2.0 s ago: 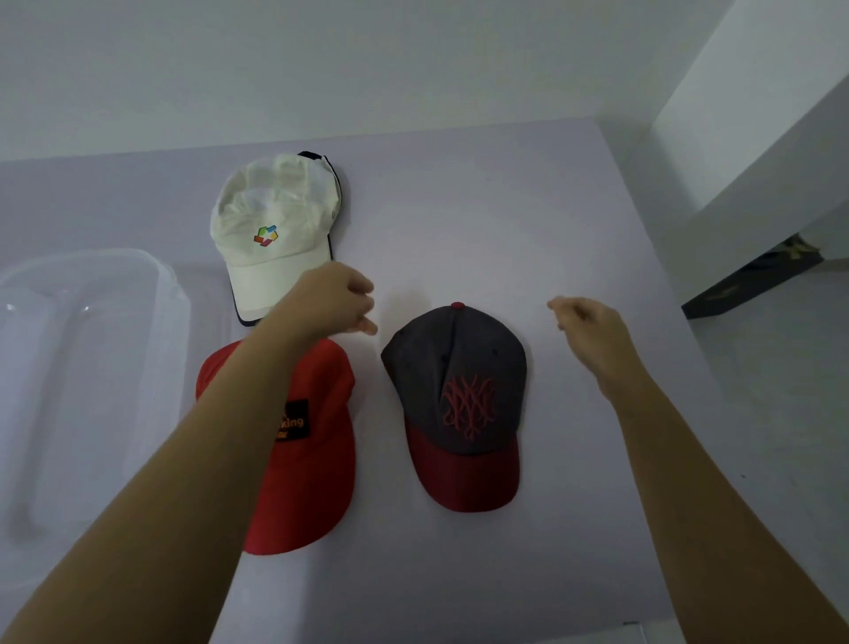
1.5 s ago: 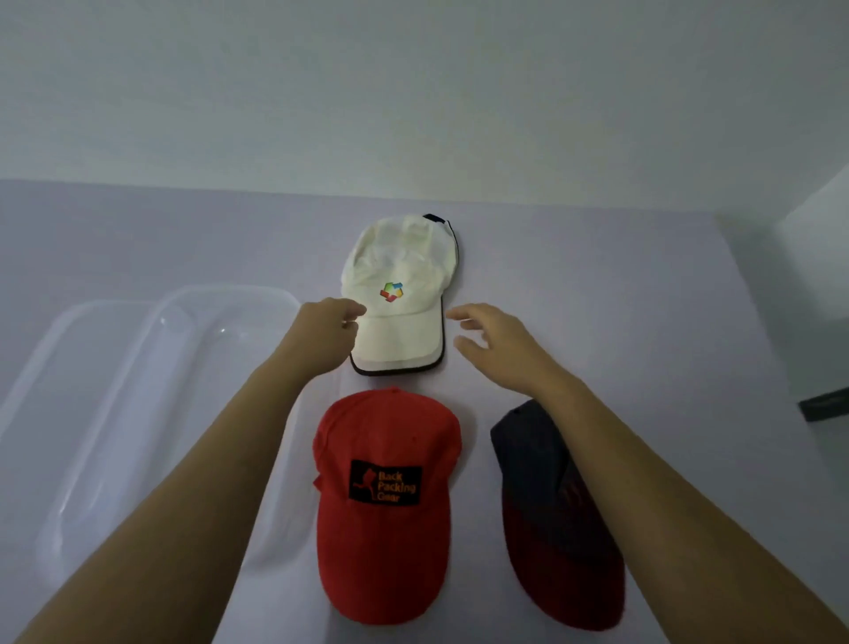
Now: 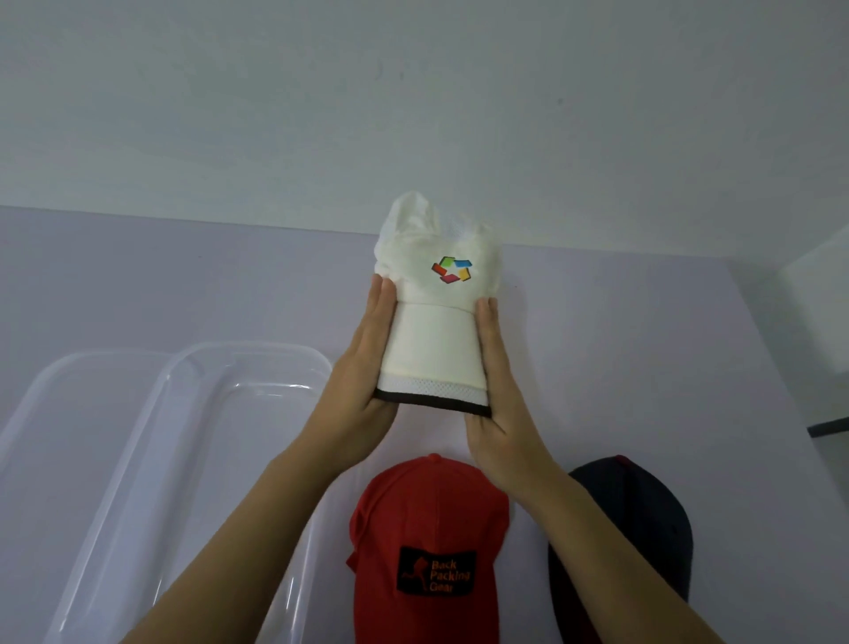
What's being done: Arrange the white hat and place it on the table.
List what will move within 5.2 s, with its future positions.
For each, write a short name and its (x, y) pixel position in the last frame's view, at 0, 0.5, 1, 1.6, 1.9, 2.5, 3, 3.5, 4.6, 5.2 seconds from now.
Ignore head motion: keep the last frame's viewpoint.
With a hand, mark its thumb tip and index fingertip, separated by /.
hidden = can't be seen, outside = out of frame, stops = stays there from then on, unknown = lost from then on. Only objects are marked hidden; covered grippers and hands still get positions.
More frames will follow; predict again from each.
white cap with colorful logo: (435, 300) (439, 314) (427, 327) (453, 350) (465, 361) (453, 373) (436, 404) (448, 406) (420, 359) (463, 313)
left hand: (405, 363)/(383, 286) (414, 383)/(390, 313) (399, 397)/(407, 331) (366, 397)/(350, 277) (434, 301)/(453, 311) (448, 288)/(444, 299) (466, 321)/(425, 309) (450, 268)/(453, 294) (418, 251)/(424, 281) (426, 331)/(448, 326)
right hand: (446, 377)/(480, 301) (436, 355)/(484, 268) (442, 419)/(482, 311) (471, 432)/(454, 379) (478, 431)/(457, 385) (493, 294)/(486, 239) (494, 293)/(502, 326) (508, 275)/(504, 268) (522, 348)/(435, 328) (496, 327)/(476, 302)

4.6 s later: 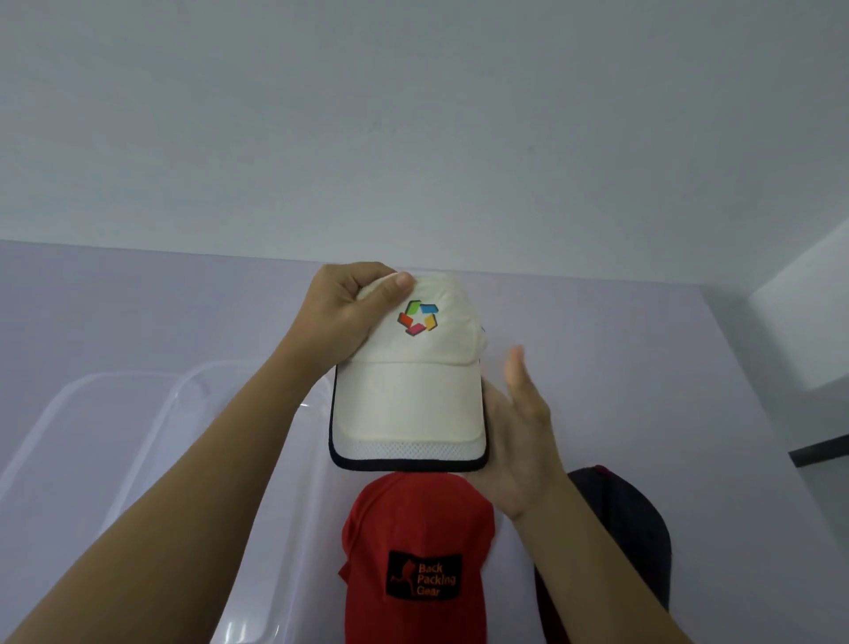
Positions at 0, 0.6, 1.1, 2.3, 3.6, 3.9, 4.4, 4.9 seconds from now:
white cap with colorful logo: (409, 369) (449, 330) (445, 388) (446, 399) (451, 403) (448, 394) (445, 384) (445, 384)
left hand: (405, 275)/(411, 300) (414, 345)/(435, 342) (424, 406)/(427, 405) (417, 343)/(411, 352) (405, 341)/(415, 335) (407, 340)/(418, 338) (394, 395)/(400, 373) (583, 542)/(519, 483)
right hand: (491, 352)/(421, 341) (476, 341)/(461, 321) (469, 393)/(484, 380) (477, 351)/(479, 358) (488, 345)/(488, 334) (486, 343)/(477, 343) (519, 420)/(515, 392) (642, 514)/(659, 481)

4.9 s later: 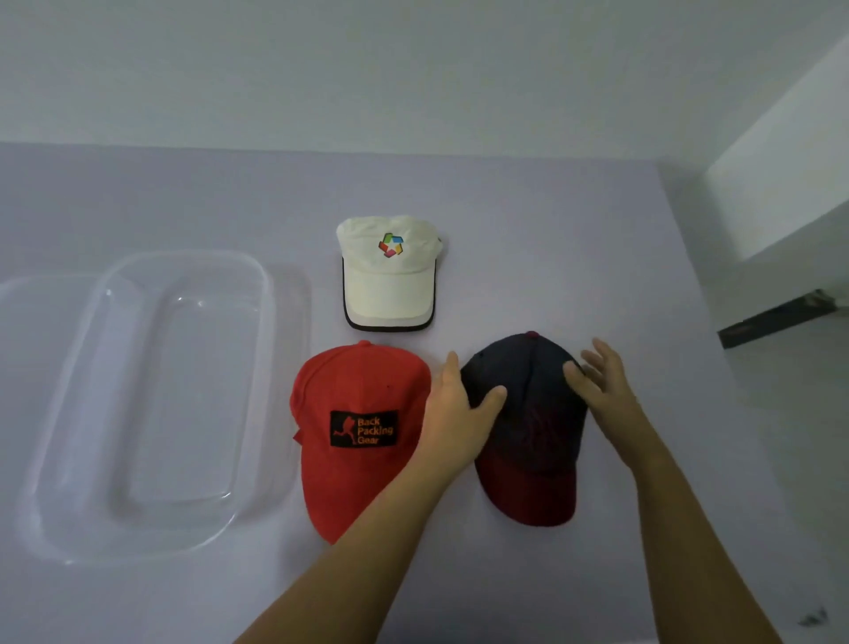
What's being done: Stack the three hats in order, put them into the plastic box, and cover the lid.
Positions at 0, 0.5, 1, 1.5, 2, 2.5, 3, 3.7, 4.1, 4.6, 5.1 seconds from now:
dark cap with maroon brim: (529, 425) (529, 437) (536, 440) (540, 432) (339, 409) (111, 391) (170, 429) (159, 426) stops
red cap with black patch: (361, 438) (361, 438) (361, 438) (361, 438) (361, 438) (361, 438) (361, 438) (361, 438) (367, 452) (390, 452) (212, 380)
left hand: (504, 390)/(453, 349) (525, 409)/(500, 379) (543, 412)/(536, 390) (528, 346)/(504, 365) (257, 287)/(277, 326) (72, 367)/(114, 347) (164, 401)/(190, 389) (307, 358)/(285, 291) (360, 410)/(344, 375) (359, 421)/(379, 383) (149, 354)/(205, 316)
right hand: (558, 364)/(583, 341) (551, 403)/(531, 378) (559, 404)/(538, 360) (571, 410)/(537, 348) (362, 366)/(327, 334) (141, 331)/(165, 292) (248, 421)/(268, 360) (370, 363)/(416, 326) (373, 435)/(381, 396) (395, 430)/(383, 375) (183, 364)/(222, 263)

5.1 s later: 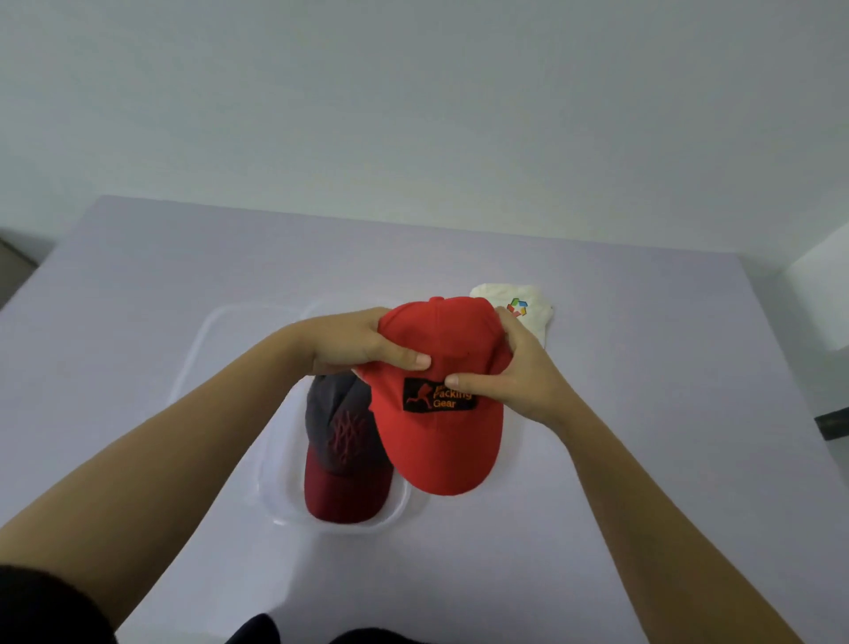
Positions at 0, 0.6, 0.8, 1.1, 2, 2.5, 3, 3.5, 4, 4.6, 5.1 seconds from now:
white cap with colorful logo: (517, 311) (517, 311) (517, 311) (517, 311) (517, 311) (517, 311) (517, 311) (517, 311) (511, 332) (528, 312) (394, 262)
dark cap with maroon brim: (349, 441) (349, 436) (340, 432) (332, 437) (345, 442) (349, 449) (357, 451) (360, 461) stops
red cap with black patch: (439, 394) (288, 258) (301, 248) (341, 337) (342, 345) (348, 350) (349, 348) (375, 330) stops
left hand: (426, 369)/(439, 349) (291, 249)/(313, 231) (310, 245)/(328, 226) (345, 330)/(356, 329) (337, 346)/(349, 342) (328, 355)/(323, 342) (331, 367)/(321, 347) (371, 302)/(364, 273) (506, 310)/(485, 295) (512, 291)/(512, 281) (373, 257)/(381, 249)
right hand: (441, 379)/(457, 314) (339, 410)/(387, 354) (335, 419)/(354, 369) (335, 410)/(337, 382) (351, 391)/(371, 376) (365, 379)/(391, 367) (372, 378)/(397, 369) (454, 334)/(473, 309) (504, 355)/(557, 321) (534, 328)/(534, 313) (389, 341)/(429, 301)

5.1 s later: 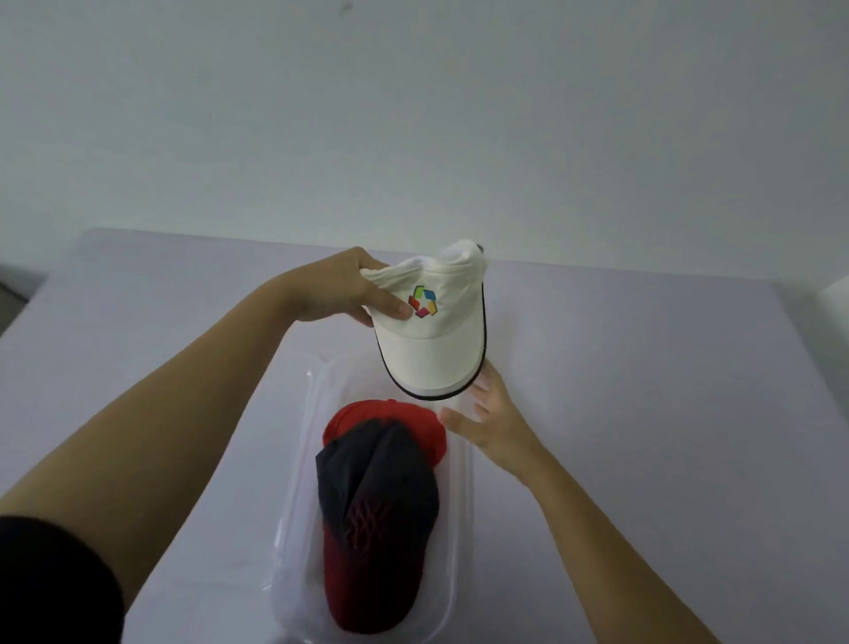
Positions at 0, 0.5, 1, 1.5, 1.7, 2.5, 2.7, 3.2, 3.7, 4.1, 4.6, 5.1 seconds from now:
white cap with colorful logo: (430, 325) (365, 320) (382, 397) (377, 395) (376, 397) (378, 386) stops
red cap with black patch: (386, 417) (370, 418) (347, 443) (364, 435) (364, 435) (369, 424) (372, 417) stops
clear plastic lid: (252, 465) (252, 465) (252, 465) (252, 465) (252, 465) (252, 465) (252, 465) (252, 465) (252, 465) (231, 464) (293, 392) (378, 484)
left hand: (408, 321)/(414, 310) (344, 321)/(340, 307) (370, 400)/(350, 388) (362, 412)/(358, 408) (365, 409)/(370, 400) (350, 405)/(346, 405) (349, 415)/(343, 408) (357, 462)/(352, 436) (228, 478)/(158, 474) (183, 464)/(148, 465) (185, 402)/(165, 325) (316, 460)/(293, 421)
right hand: (427, 416)/(462, 357) (360, 497)/(412, 394) (347, 538)/(384, 407) (410, 411)/(406, 370) (408, 393)/(417, 393) (412, 424)/(426, 429) (405, 414)/(423, 415) (384, 469)/(410, 439) (332, 529)/(364, 454) (331, 529)/(364, 454) (410, 425)/(414, 384) (432, 466)/(463, 436)

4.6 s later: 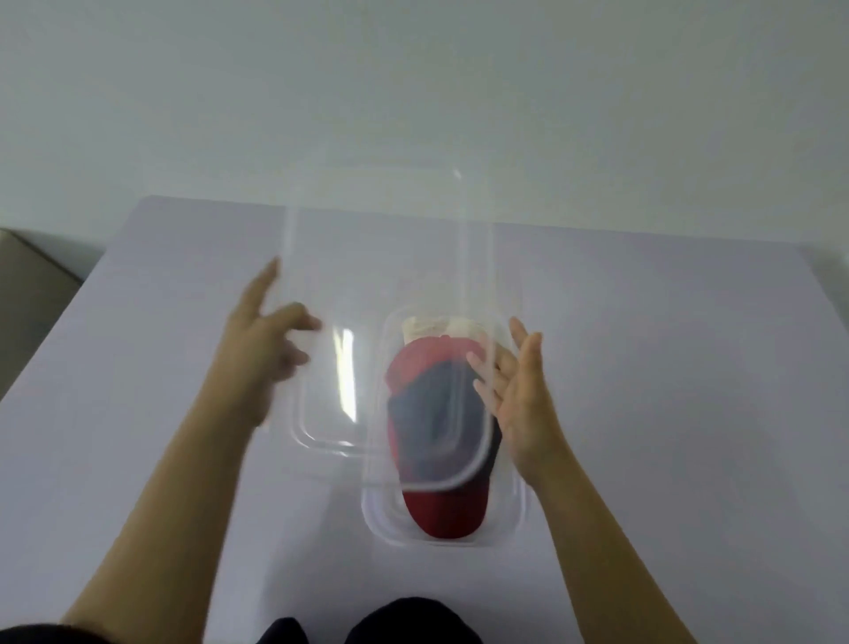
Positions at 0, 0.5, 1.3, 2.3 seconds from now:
white cap with colorful logo: (444, 329) (444, 329) (444, 329) (477, 206)
dark cap with maroon brim: (444, 445) (444, 445) (444, 445) (474, 293)
red cap with black patch: (435, 355) (435, 355) (435, 355) (473, 228)
clear plastic lid: (387, 323) (450, 416) (444, 420) (476, 277)
clear plastic box: (444, 428) (444, 428) (444, 428) (474, 292)
left hand: (304, 323)/(280, 258) (400, 390)/(372, 359) (395, 398)/(378, 369) (443, 314)/(425, 294)
right hand: (523, 329)/(502, 310) (503, 396)/(526, 373) (496, 402)/(521, 379) (511, 327)/(515, 308)

